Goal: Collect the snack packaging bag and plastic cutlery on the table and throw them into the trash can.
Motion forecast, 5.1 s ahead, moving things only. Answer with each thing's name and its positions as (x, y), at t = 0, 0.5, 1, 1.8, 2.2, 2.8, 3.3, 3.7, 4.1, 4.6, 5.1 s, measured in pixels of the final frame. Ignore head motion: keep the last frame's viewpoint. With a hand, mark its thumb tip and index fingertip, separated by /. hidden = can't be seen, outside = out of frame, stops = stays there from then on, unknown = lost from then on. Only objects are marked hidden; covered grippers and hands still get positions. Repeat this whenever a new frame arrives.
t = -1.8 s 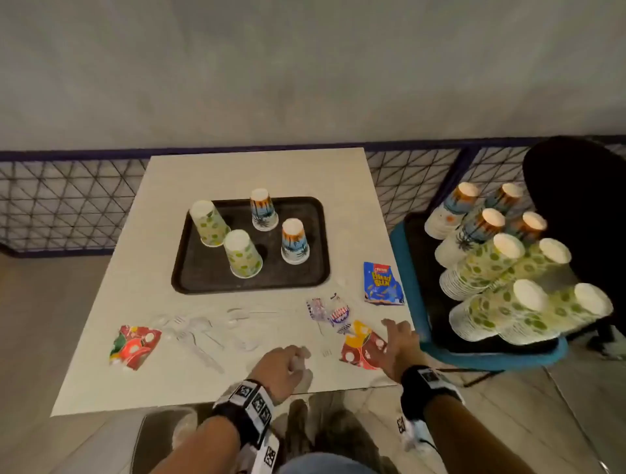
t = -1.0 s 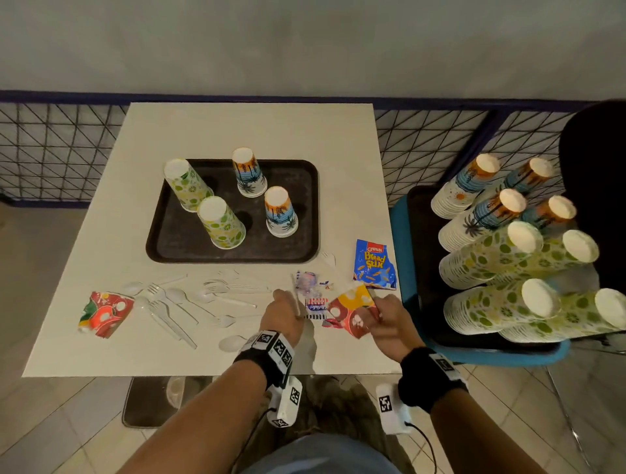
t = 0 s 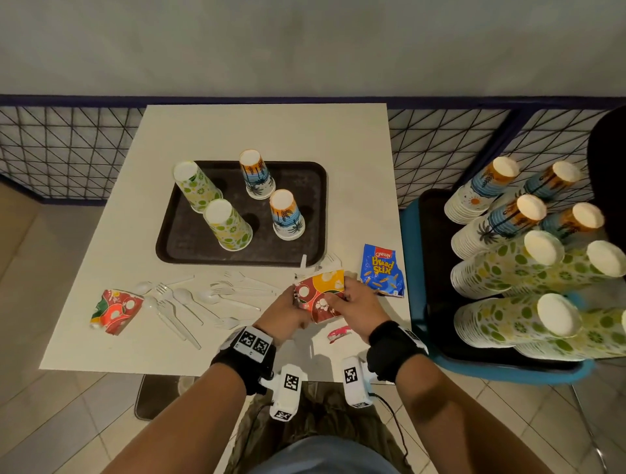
red and yellow snack wrapper: (319, 294) (287, 295) (299, 314) (304, 306) (301, 305) (296, 310) (295, 312) (285, 315) (284, 316) (283, 321) (288, 338)
clear wrapper with blue print: (315, 267) (275, 271) (291, 284) (298, 276) (295, 275) (288, 278) (286, 282) (275, 286) (273, 287) (278, 283) (258, 296)
blue snack bag: (381, 270) (381, 270) (381, 270) (381, 270) (376, 264) (381, 279) (345, 272) (336, 286) (339, 288) (312, 295) (282, 303)
left hand: (308, 325)/(319, 296) (289, 285)/(287, 285) (299, 304)/(301, 300) (317, 306)/(313, 298) (302, 299)/(302, 298) (296, 306)/(297, 301) (294, 307)/(294, 303) (286, 310)/(284, 303) (284, 310)/(284, 305) (297, 301)/(301, 302) (296, 298)/(298, 301)
right hand: (324, 294)/(323, 284) (323, 334)/(327, 303) (319, 297)/(321, 298) (309, 290)/(306, 286) (366, 272)/(385, 260) (398, 281)/(401, 281) (354, 268)/(363, 267) (340, 295)/(352, 276) (339, 295)/(349, 285) (309, 296)/(308, 287) (291, 312)/(289, 301)

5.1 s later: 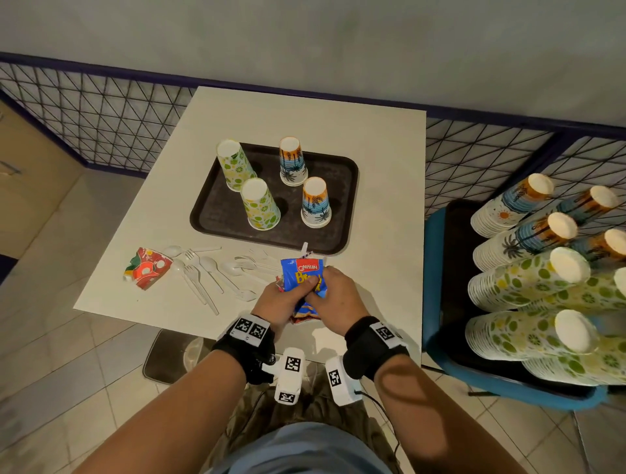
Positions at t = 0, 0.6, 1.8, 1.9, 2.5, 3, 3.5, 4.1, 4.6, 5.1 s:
clear wrapper with blue print: (284, 270) (262, 280) hidden hidden hidden hidden hidden hidden hidden hidden
blue snack bag: (303, 281) (233, 296) (167, 295) (163, 294) (175, 284) (162, 274) (147, 288) (145, 291) (139, 292) (121, 298)
bunch of white plastic forks and knives: (199, 280) (199, 280) hidden hidden (202, 263) (195, 271) (183, 289) (183, 291) (179, 294) (164, 300)
bunch of white plastic spoons and forks: (244, 266) (244, 266) (244, 266) (244, 266) (244, 266) (244, 266) (244, 266) (245, 292) (260, 261) (250, 262)
left hand: (317, 277)/(318, 282) (239, 286)/(242, 292) (184, 285)/(188, 293) (180, 283)/(189, 292) (195, 274)/(203, 278) (187, 264)/(196, 266) (166, 278)/(169, 278) (165, 280)/(168, 279) (159, 284)/(163, 283) (144, 290)/(147, 291)
right hand: (310, 290)/(309, 280) (316, 285)/(317, 272) (281, 271)/(285, 259) (280, 269)/(285, 258) (205, 275)/(211, 274) (188, 282)/(191, 272) (273, 332)/(271, 321) (258, 300)/(264, 290) (264, 274)/(272, 263) (255, 271)/(266, 260)

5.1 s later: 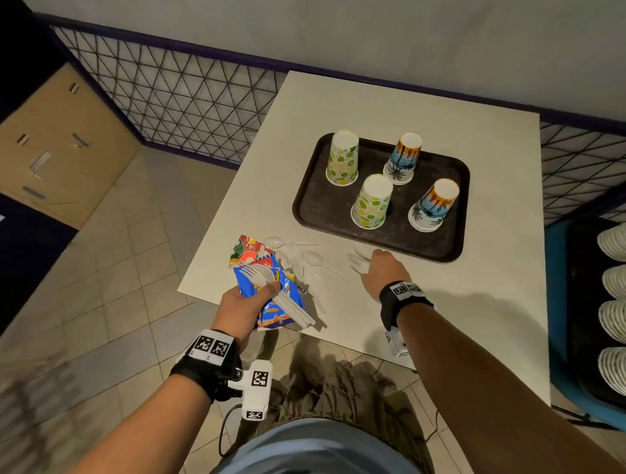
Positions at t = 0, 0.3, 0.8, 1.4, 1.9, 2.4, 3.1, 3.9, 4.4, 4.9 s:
blue snack bag: (270, 293) (263, 298) (268, 298) (297, 279) (294, 277) (297, 257) (266, 273) (253, 295) (250, 290) (256, 288)
bunch of white plastic forks and knives: (277, 294) (270, 298) (274, 295) (302, 273) (293, 257) (275, 256) (245, 280) (233, 301) (231, 298) (236, 295)
bunch of white plastic spoons and forks: (360, 262) (337, 257) (349, 274) (325, 249) (308, 248) (280, 251) (240, 273) (227, 289) (225, 286) (231, 284)
few white plastic spoons: (315, 260) (315, 260) (315, 260) (315, 260) (315, 260) (315, 260) (315, 260) (315, 260) (275, 267) (291, 269)
left hand: (275, 284)/(273, 284) (268, 289)/(268, 290) (270, 287)/(271, 287) (308, 269)/(308, 269) (310, 268)/(315, 268) (306, 250)/(307, 253) (261, 275)/(260, 275) (245, 293)/(241, 286) (243, 291)/(239, 285) (249, 288)/(246, 283)
right hand: (364, 272)/(373, 262) (336, 266)/(348, 252) (354, 285)/(363, 275) (323, 270)/(330, 262) (317, 274)/(321, 247) (306, 281)/(303, 266) (348, 273)/(344, 265) (335, 273)/(337, 263) (292, 289)/(311, 270) (325, 289)/(329, 279)

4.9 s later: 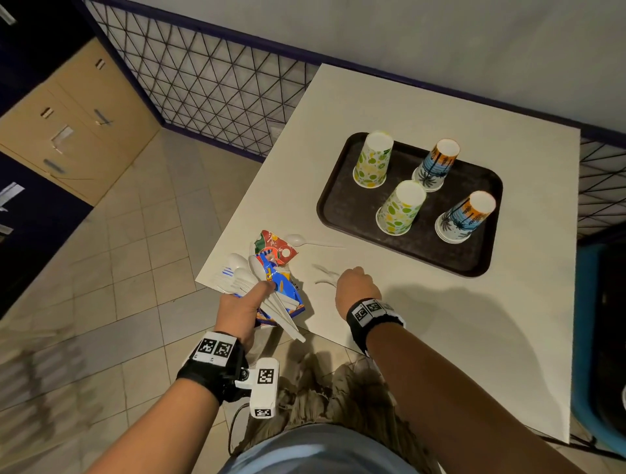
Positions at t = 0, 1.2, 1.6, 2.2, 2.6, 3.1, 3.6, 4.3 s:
blue snack bag: (280, 287) (248, 296) (239, 297) (234, 305) (250, 303) (251, 301) (260, 323) (183, 366)
red and green snack wrapper: (275, 248) (275, 248) (275, 248) (272, 271) (286, 265) (291, 272) (314, 290) (215, 357)
bunch of white plastic forks and knives: (259, 292) (225, 305) (216, 307) (212, 314) (226, 314) (228, 313) (237, 336) (156, 382)
bunch of white plastic spoons and forks: (252, 280) (217, 291) (208, 293) (204, 302) (218, 301) (218, 300) (227, 326) (145, 375)
few white plastic spoons: (328, 276) (308, 243) (305, 236) (273, 246) (291, 240) (295, 246) (334, 266) (194, 333)
left hand: (273, 287)/(269, 281) (241, 299)/(238, 291) (233, 299)/(227, 291) (229, 307)/(224, 300) (243, 307)/(238, 301) (243, 303)/(239, 299) (254, 327)/(247, 320) (180, 373)/(177, 370)
right hand: (345, 292)/(349, 282) (327, 258)/(331, 247) (326, 250)/(325, 236) (272, 267)/(296, 253) (284, 254)/(312, 240) (287, 270)/(309, 267) (316, 285)/(323, 267) (223, 341)/(222, 327)

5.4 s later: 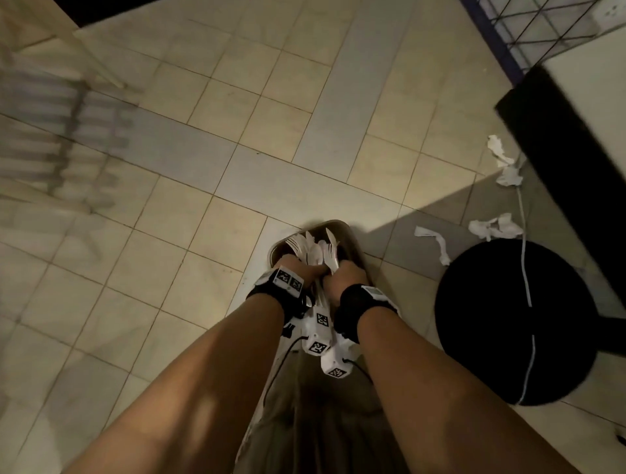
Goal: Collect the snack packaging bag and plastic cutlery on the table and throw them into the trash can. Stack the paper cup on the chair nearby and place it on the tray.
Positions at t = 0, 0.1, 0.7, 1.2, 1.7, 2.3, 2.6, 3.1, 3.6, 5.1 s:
left hand: (329, 264)/(310, 271) (332, 260)/(312, 274) (298, 262)/(293, 268) unknown
right hand: (328, 274)/(332, 276) (326, 274)/(333, 275) (308, 270)/(326, 250) unknown

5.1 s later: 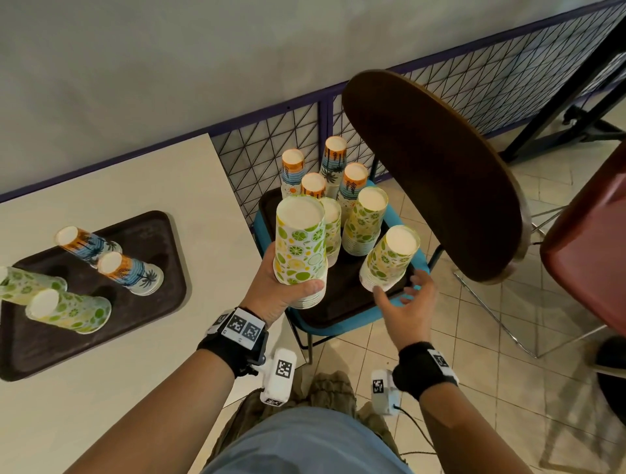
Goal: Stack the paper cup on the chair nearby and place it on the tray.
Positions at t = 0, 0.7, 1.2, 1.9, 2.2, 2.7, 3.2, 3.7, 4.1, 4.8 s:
stack of green citrus-print paper cups: (300, 251) (298, 254) (289, 257) (116, 300) outside outside outside outside outside outside
stack of green citrus-print paper cups: (389, 258) (385, 254) (388, 250) (226, 255) (83, 252) outside (3, 292) (0, 304) outside outside
left hand: (320, 289)/(299, 247) (321, 292)/(297, 250) (314, 293)/(290, 254) (157, 325)/(125, 295) outside outside outside (1, 281)/outside (1, 280)/outside outside
right hand: (375, 289)/(413, 270) (362, 269)/(392, 252) (362, 276)/(388, 247) (202, 311)/(222, 262) (68, 312)/(91, 255) outside/(4, 266) (13, 331)/(48, 283) (23, 338)/(50, 286) (26, 331)/(52, 284) (118, 326)/(117, 306)

